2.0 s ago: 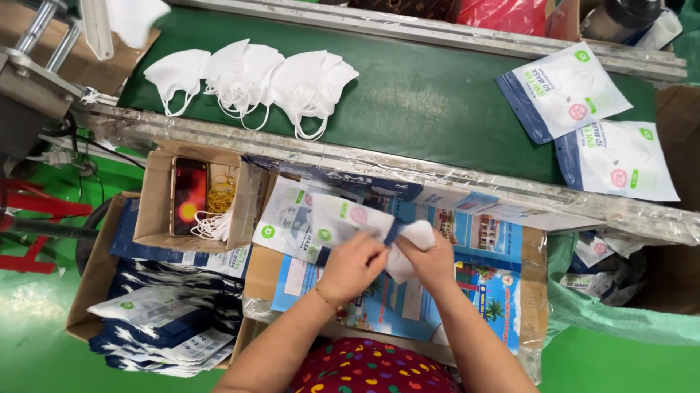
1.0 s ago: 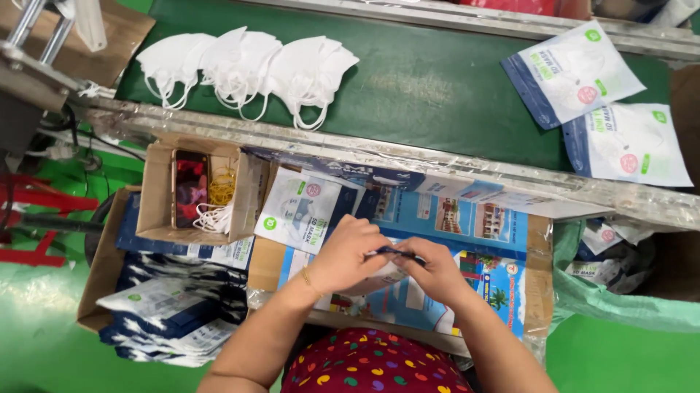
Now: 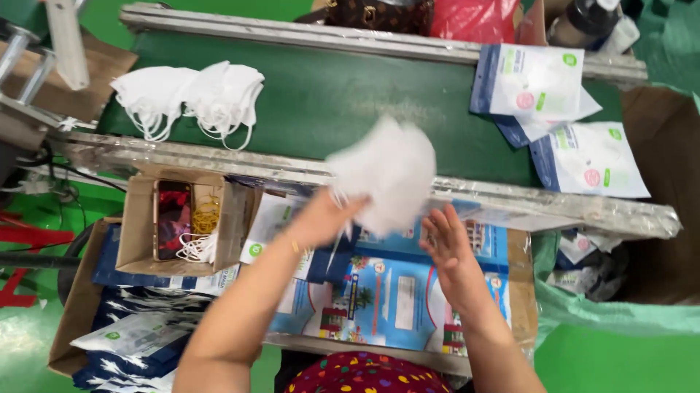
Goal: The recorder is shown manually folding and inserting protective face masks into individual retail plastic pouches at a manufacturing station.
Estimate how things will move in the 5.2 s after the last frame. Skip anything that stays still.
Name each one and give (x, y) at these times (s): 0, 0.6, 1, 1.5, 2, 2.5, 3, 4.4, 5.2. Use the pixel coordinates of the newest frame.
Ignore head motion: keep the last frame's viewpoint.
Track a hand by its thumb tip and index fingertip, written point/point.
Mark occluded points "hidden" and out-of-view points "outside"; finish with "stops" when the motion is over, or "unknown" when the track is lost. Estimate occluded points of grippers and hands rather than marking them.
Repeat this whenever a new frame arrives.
stack of white masks: (383, 177) (389, 266) (422, 300) (439, 268) (358, 282) (384, 259) (385, 264) hidden hidden
white and navy mask pouch: (279, 231) (279, 231) (279, 231) (278, 245) (316, 247) (330, 255) (356, 303) (511, 101) (511, 101)
stack of white masks: (224, 96) (224, 96) (224, 96) (224, 96) (224, 96) (224, 96) (224, 96) (291, 96) (390, 260)
left hand: (366, 203)/(372, 191) (383, 288)/(393, 230) (329, 246)/(332, 232) (319, 248)/(312, 232) (362, 266)/(353, 252) (369, 267)/(358, 271) (359, 258)/(353, 257) (288, 108)/(286, 97) (381, 273)/(384, 226)
right hand: (429, 247)/(438, 211) (382, 284)/(393, 244) (448, 283)/(436, 276) (446, 261)/(437, 251) (366, 277)/(370, 259) (382, 275)/(381, 252) (388, 293)/(379, 269) (436, 247)/(426, 239) (386, 281)/(396, 248)

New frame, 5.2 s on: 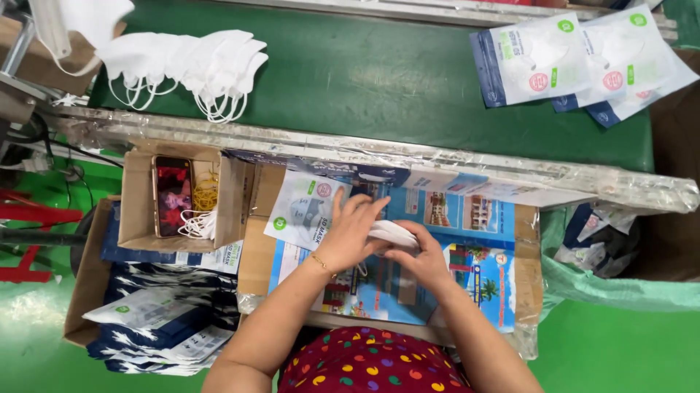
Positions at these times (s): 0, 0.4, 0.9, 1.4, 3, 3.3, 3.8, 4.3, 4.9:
stack of white masks: (392, 234) (403, 248) (416, 244) (372, 250) hidden hidden hidden hidden hidden
white and navy mask pouch: (306, 211) (306, 211) (296, 212) (323, 216) (331, 307) (333, 304) hidden hidden hidden
stack of empty mask pouches: (145, 313) (145, 313) (145, 313) (145, 313) (145, 313) (145, 313) (145, 313) (143, 315) (123, 303)
left hand: (384, 247)/(387, 199) (358, 239)/(361, 214) (343, 213)/(336, 215) (363, 247)/(360, 235) (353, 274)/(350, 263) (353, 277)/(348, 266) (254, 265)/(252, 256) (182, 283)/(135, 296) (105, 321)/(105, 313)
right hand: (388, 255)/(399, 222) (415, 261)/(410, 248) (436, 248)/(430, 245) (383, 255)/(387, 241) (386, 263)/(383, 255) (377, 271)/(376, 252) unknown

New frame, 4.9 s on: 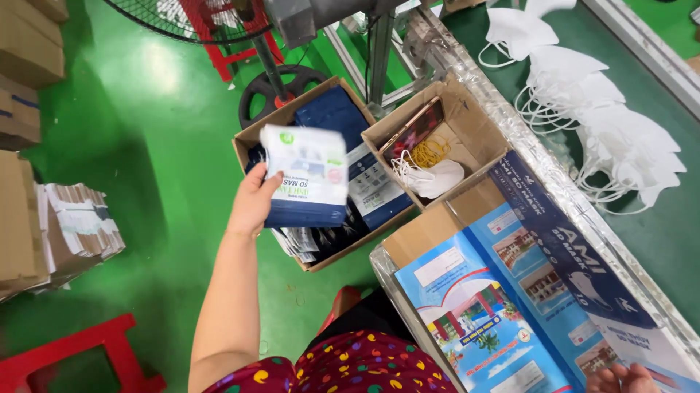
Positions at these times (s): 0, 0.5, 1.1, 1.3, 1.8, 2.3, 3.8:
stack of empty mask pouches: (304, 177) (536, 278) (524, 326) (530, 331) (520, 337) (438, 252) (482, 251)
left hand: (283, 177)/(286, 170) (477, 256)/(486, 249) (508, 301)/(519, 290) (504, 295)/(514, 287) (501, 293)/(510, 289) (449, 247)/(480, 245) (466, 250)/(458, 233)
right hand: (639, 375)/(634, 368) (536, 348)/(548, 330) (534, 352)/(536, 353) (548, 356)/(555, 351) (570, 345)/(575, 343) (654, 386)/(661, 379) (552, 357)/(555, 338)

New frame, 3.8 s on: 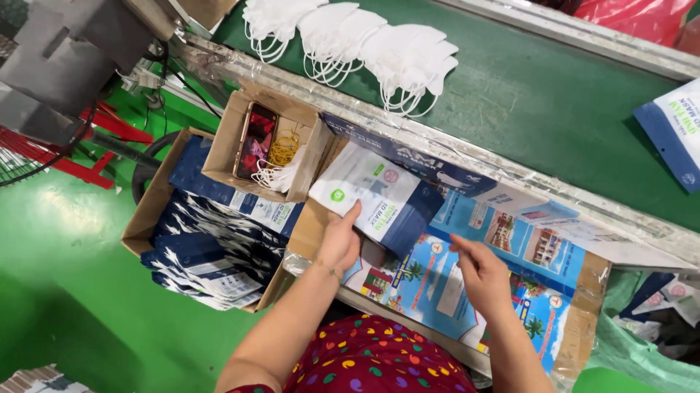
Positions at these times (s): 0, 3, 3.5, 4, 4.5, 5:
stack of empty mask pouches: (374, 200) (416, 215) stops
stack of white masks: (407, 61) (407, 61) (407, 61) (468, 82) (493, 230) (470, 265)
left hand: (360, 207)/(352, 196) (280, 157)/(271, 147) (319, 143)/(293, 110) (469, 113)/(473, 74) (458, 232)/(467, 218) (447, 277)/(475, 225)

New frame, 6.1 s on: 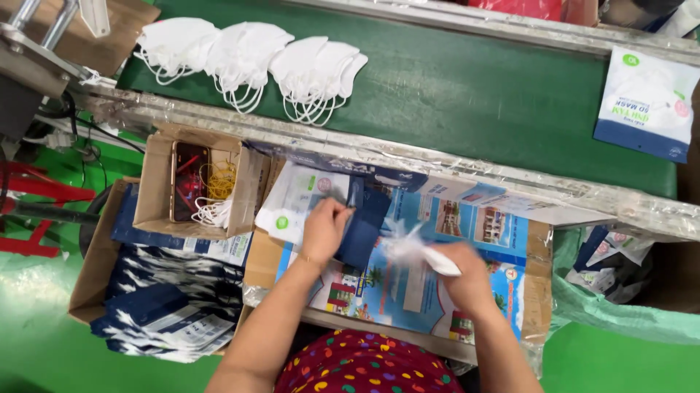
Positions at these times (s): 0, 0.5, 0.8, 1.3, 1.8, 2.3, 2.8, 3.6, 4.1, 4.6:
stack of white masks: (421, 251) (416, 244) (403, 245) hidden hidden hidden hidden hidden hidden hidden
white and navy mask pouch: (319, 213) (348, 223) (381, 262) (398, 277) (414, 256) (646, 96) stops
stack of white masks: (317, 71) (317, 71) (317, 71) (317, 71) (317, 71) (404, 62) (440, 237) (481, 237) (455, 239) (390, 254)
white and navy mask pouch: hidden hidden (326, 203) (326, 203) (326, 203) (326, 203) (326, 203) (326, 203) (340, 220) (376, 208)
left hand: (351, 211)/(342, 211) (394, 260)/(387, 258) (385, 236)/(382, 210) (392, 266)/(384, 252) (398, 228)/(400, 219) (383, 92)/(380, 63) (403, 253)/(405, 189) (355, 229)/(355, 209) (358, 226)/(360, 216) (387, 244)/(379, 235)
right hand: (439, 260)/(433, 245) (408, 247)/(416, 235) (403, 267)/(398, 259) (410, 279)/(406, 265) (437, 260)/(435, 257) (456, 245)/(447, 230) (431, 258)/(437, 235) (472, 251)/(473, 245) (453, 249)/(459, 232) (395, 270)/(401, 238)

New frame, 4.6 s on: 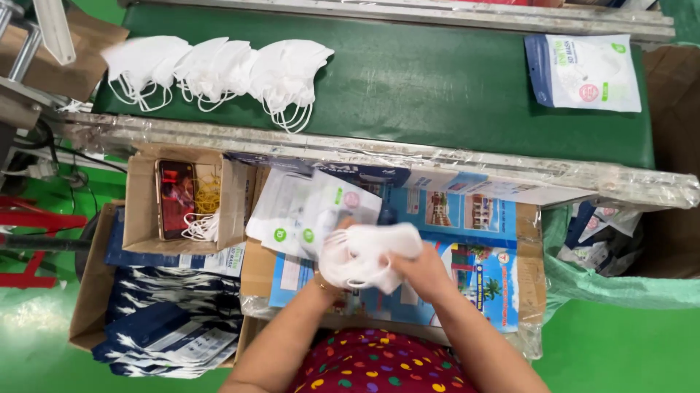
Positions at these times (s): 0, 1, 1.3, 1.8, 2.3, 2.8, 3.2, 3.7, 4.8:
white and navy mask pouch: (341, 210) (388, 277) (383, 283) (532, 108) (628, 71) stops
stack of white masks: (289, 74) (289, 74) (289, 74) (312, 74) (426, 192) (419, 241) (432, 240) (497, 309) (427, 226)
left hand: (373, 243)/(364, 234) (389, 259)/(386, 246) (392, 259)/(384, 253) (341, 116)/(310, 57) (402, 213)/(408, 198) (403, 251)/(417, 205) (409, 242)/(431, 208) (385, 103)/(382, 97) (400, 213)/(413, 202)
right hand: (383, 268)/(387, 235) (405, 270)/(400, 256) (402, 257)/(401, 255) (484, 218)/(472, 200) (479, 231)/(457, 200) (416, 262)/(438, 220) (429, 249)/(430, 230) (471, 268)/(468, 256) (447, 234)/(446, 217)

